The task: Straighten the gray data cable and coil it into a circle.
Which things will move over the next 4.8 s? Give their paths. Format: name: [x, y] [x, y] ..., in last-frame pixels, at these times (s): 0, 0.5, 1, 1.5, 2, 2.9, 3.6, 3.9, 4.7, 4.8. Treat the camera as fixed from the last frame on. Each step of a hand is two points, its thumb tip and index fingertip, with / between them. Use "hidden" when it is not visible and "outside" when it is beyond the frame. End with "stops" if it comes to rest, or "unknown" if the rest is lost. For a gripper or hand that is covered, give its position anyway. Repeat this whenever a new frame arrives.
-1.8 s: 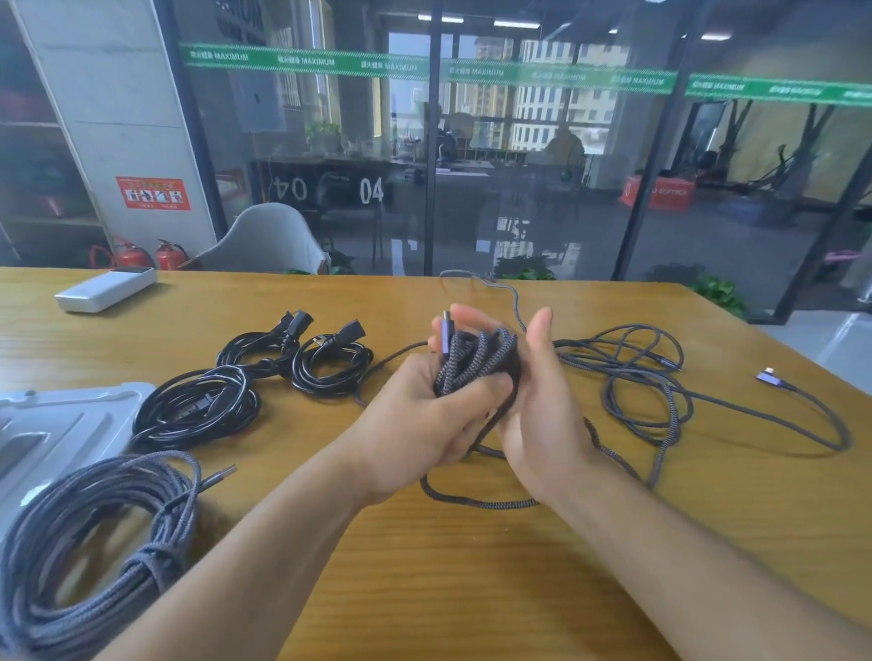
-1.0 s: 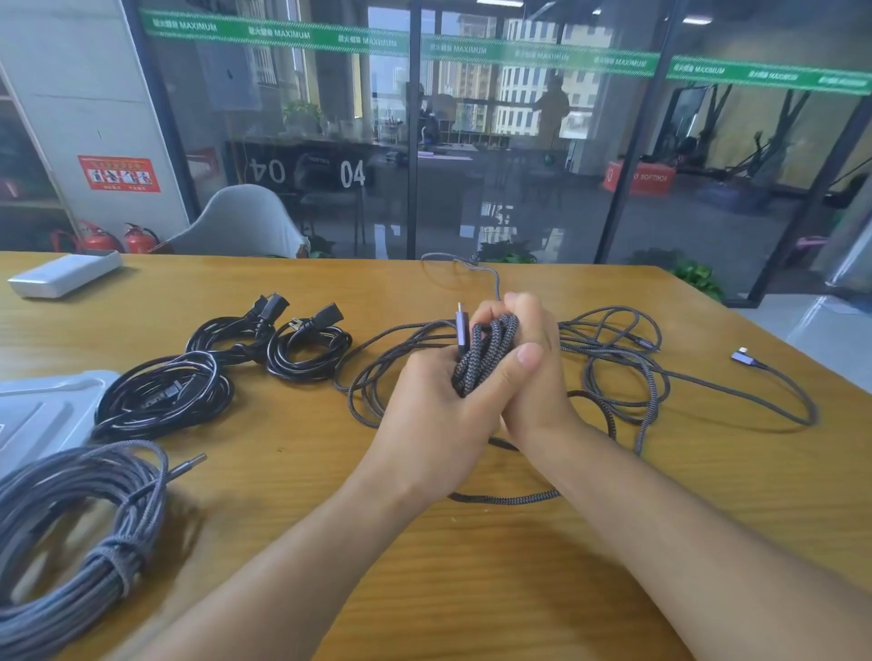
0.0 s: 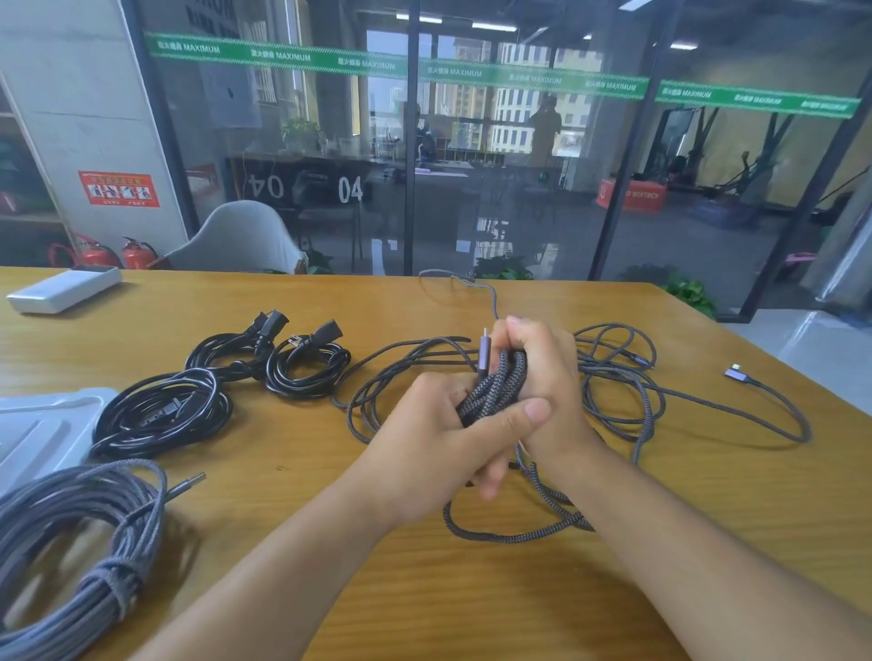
gray braided data cable: [496, 386] [421, 368] [377, 345] [435, 390] [451, 389] [393, 361] [359, 343] [398, 346] [416, 361] [442, 385]
left hand: [541, 410]/[492, 460] [436, 338]/[408, 386] [362, 290]/[332, 340] [445, 353]/[385, 392] [470, 385]/[418, 420] [375, 298]/[395, 382] [344, 290]/[365, 329] [379, 294]/[391, 338] [381, 284]/[378, 347] [423, 314]/[412, 376]
right hand: [505, 324]/[513, 372] [459, 329]/[446, 334] [509, 444]/[531, 466] [489, 346]/[519, 377] [509, 314]/[488, 356] [422, 371]/[418, 429] [394, 477]/[409, 520] [398, 491]/[423, 530] [498, 369]/[537, 393] [492, 362]/[538, 387]

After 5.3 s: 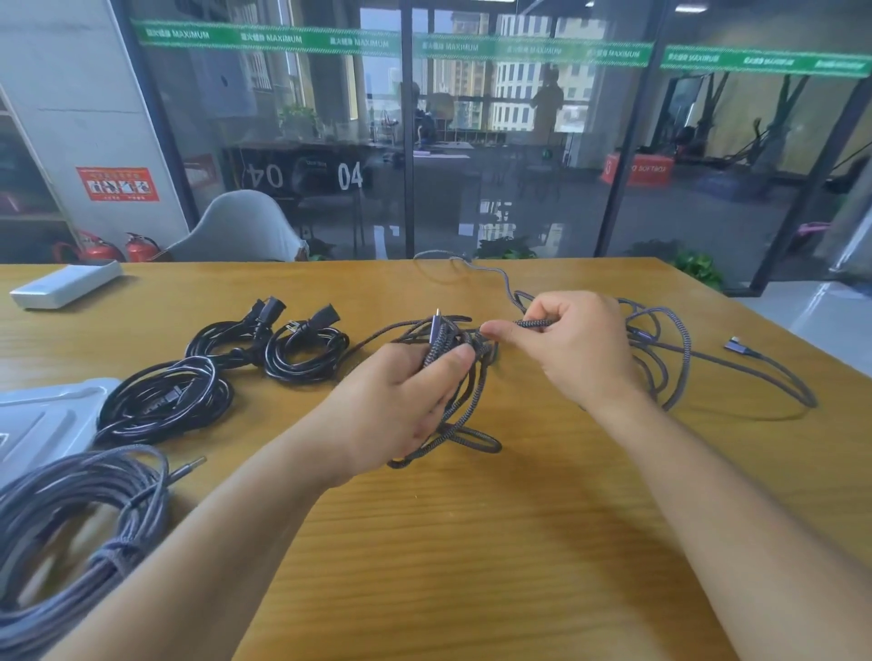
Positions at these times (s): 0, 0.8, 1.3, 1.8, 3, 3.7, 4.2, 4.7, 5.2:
gray braided data cable: [452, 379] [382, 332] [352, 328] [356, 334] [394, 338] [443, 388] [475, 403] [441, 363] [407, 333]
left hand: [469, 350]/[433, 398] [385, 313]/[373, 366] [352, 283]/[355, 355] [357, 280]/[408, 351] [363, 260]/[360, 326] [455, 343]/[421, 397] [506, 410]/[443, 440] [463, 371]/[432, 406] [428, 332]/[447, 368]
right hand: [481, 321]/[540, 348] [426, 363]/[407, 300] [372, 409]/[366, 458] [353, 446]/[362, 482] [480, 360]/[528, 393] [479, 341]/[551, 351] [471, 305]/[530, 351] [469, 331]/[433, 342] [456, 339]/[426, 337]

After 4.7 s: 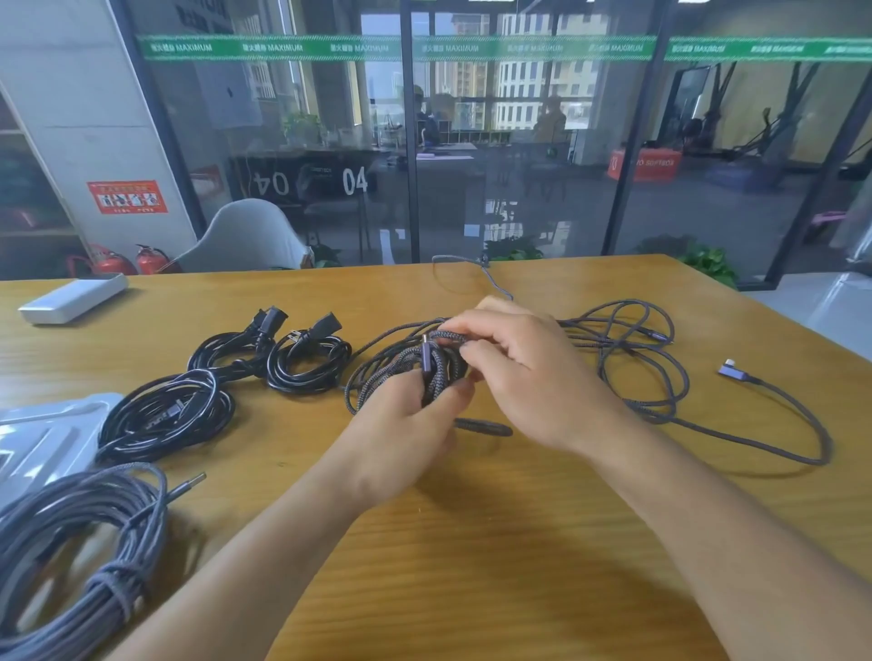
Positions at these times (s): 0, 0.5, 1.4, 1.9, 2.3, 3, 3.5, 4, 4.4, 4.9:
gray braided data cable: [441, 373] [406, 343] [344, 341] [402, 347] [394, 347] [445, 393] [432, 368] [376, 337] [361, 341] [348, 335]
left hand: [465, 381]/[434, 418] [427, 342]/[447, 378] [323, 275]/[353, 332] [351, 271]/[365, 347] [340, 267]/[346, 345] [455, 345]/[415, 419] [461, 365]/[412, 421] [394, 319]/[364, 387] [363, 295]/[374, 374] [355, 287]/[370, 369]
right hand: [470, 340]/[433, 351] [457, 348]/[426, 346] [373, 422]/[369, 466] [375, 447]/[405, 453] [474, 377]/[498, 396] [487, 329]/[558, 349] [476, 315]/[494, 366] [466, 323]/[476, 353] [391, 383]/[378, 370] [384, 389]/[382, 426]

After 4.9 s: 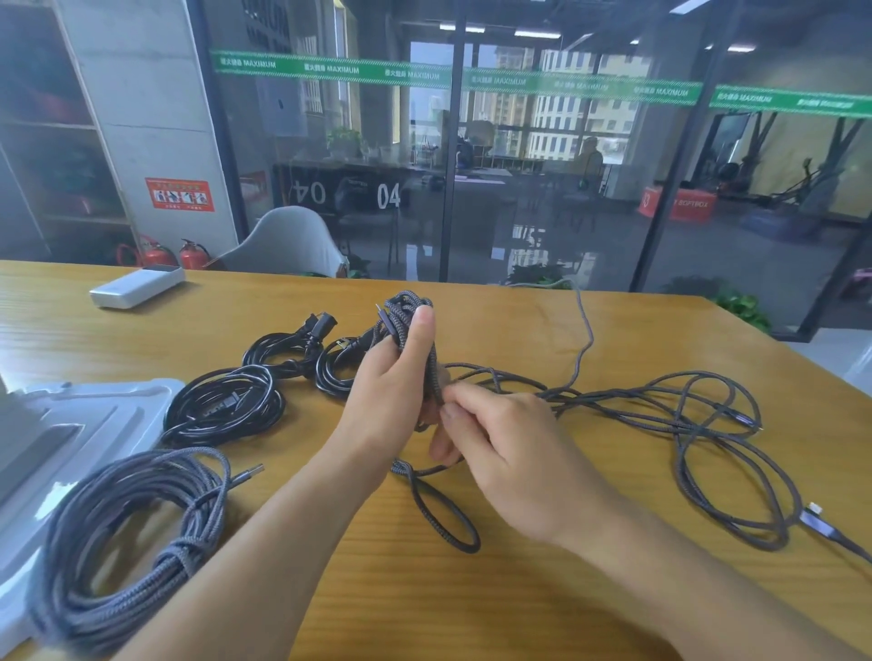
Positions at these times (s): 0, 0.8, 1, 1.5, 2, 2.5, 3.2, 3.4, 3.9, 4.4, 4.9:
gray braided data cable: [417, 349] [456, 354] [448, 347] [453, 362] [497, 404] [487, 381] [394, 356] [398, 350] [432, 348] [451, 366] [469, 402]
left hand: [429, 305]/[434, 383] [468, 297]/[434, 383] [440, 285]/[420, 355] [432, 290]/[415, 358] [544, 376]/[461, 433] [528, 394]/[461, 428] [397, 316]/[402, 358] [400, 289]/[405, 346] [413, 290]/[428, 345] [424, 304]/[421, 361] [475, 348]/[450, 404]
right hand: [446, 403]/[439, 438] [421, 433]/[473, 501] [455, 449]/[507, 472] [550, 361]/[588, 391] [541, 338]/[601, 368] [522, 348]/[515, 383] [450, 403]/[453, 440] [436, 431]/[417, 446] [423, 438]/[443, 498] [477, 429]/[517, 446] [523, 357]/[576, 380]

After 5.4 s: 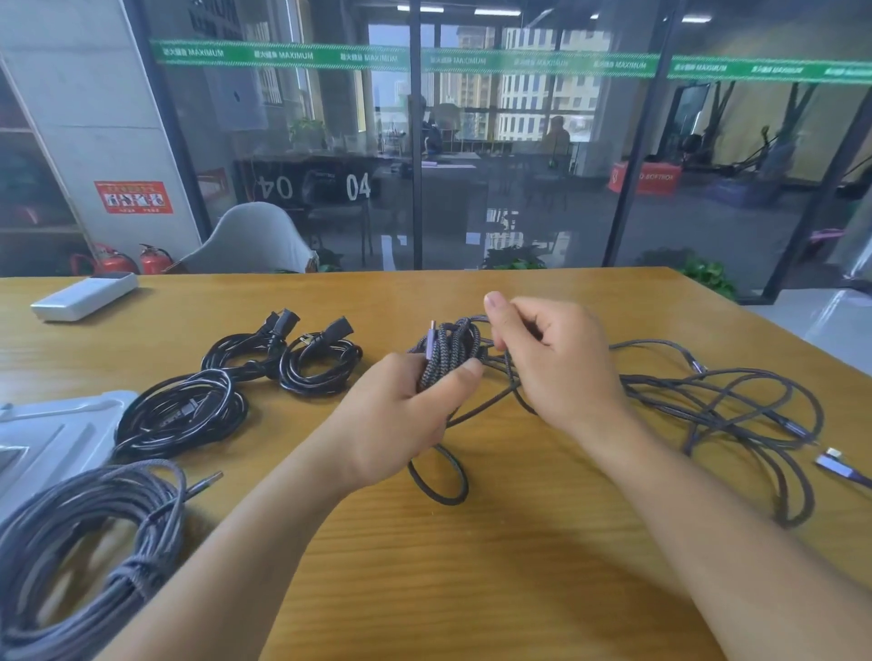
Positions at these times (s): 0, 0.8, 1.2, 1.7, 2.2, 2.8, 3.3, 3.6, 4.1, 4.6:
gray braided data cable: [450, 361] [324, 327] [367, 339] [375, 322] [390, 338] [390, 354] [390, 350] [389, 357] [395, 360] [362, 327]
left hand: [474, 360]/[424, 418] [325, 277]/[351, 350] [367, 285]/[363, 339] [347, 271]/[345, 324] [379, 297]/[360, 340] [395, 315]/[374, 372] [403, 321]/[389, 377] [407, 327]/[389, 382] [416, 330]/[393, 394] [342, 273]/[339, 325]
right hand: [494, 295]/[514, 356] [410, 389]/[416, 426] [395, 429]/[392, 458] [436, 405]/[456, 436] [482, 338]/[489, 332] [532, 332]/[517, 323] [574, 309]/[558, 296] [554, 326]/[538, 327] [587, 307]/[578, 331] [532, 320]/[511, 298]

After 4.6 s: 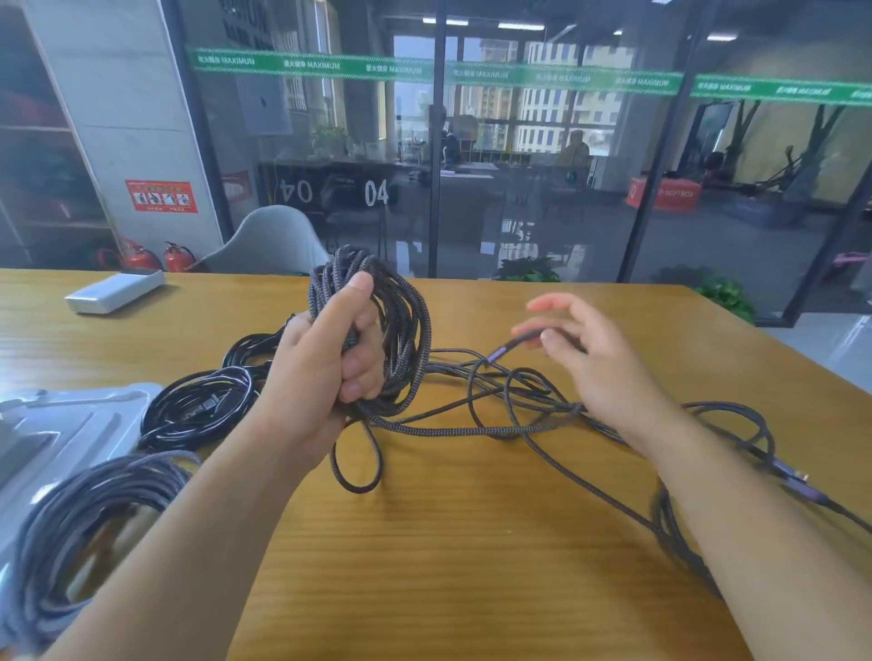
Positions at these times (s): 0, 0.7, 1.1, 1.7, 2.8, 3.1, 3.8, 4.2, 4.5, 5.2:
gray braided data cable: [381, 333] [411, 344] [445, 373] [480, 401] [492, 417] [461, 392] [457, 401] [456, 401] [442, 394] [426, 381]
left hand: [366, 281]/[361, 330] [404, 323]/[364, 369] [463, 366]/[410, 406] [500, 407]/[451, 427] [508, 354]/[494, 402] [446, 315]/[434, 365] [443, 322]/[438, 375] [438, 317]/[440, 368] [426, 323]/[423, 375] [408, 314]/[394, 363]
right hand: [546, 333]/[526, 311] [504, 374]/[517, 387] [513, 338]/[520, 322] [595, 291]/[570, 311] [550, 310]/[522, 341] [536, 350]/[514, 335] [479, 407]/[448, 390] [456, 401]/[449, 398] [496, 329]/[467, 334] [640, 312]/[625, 338]

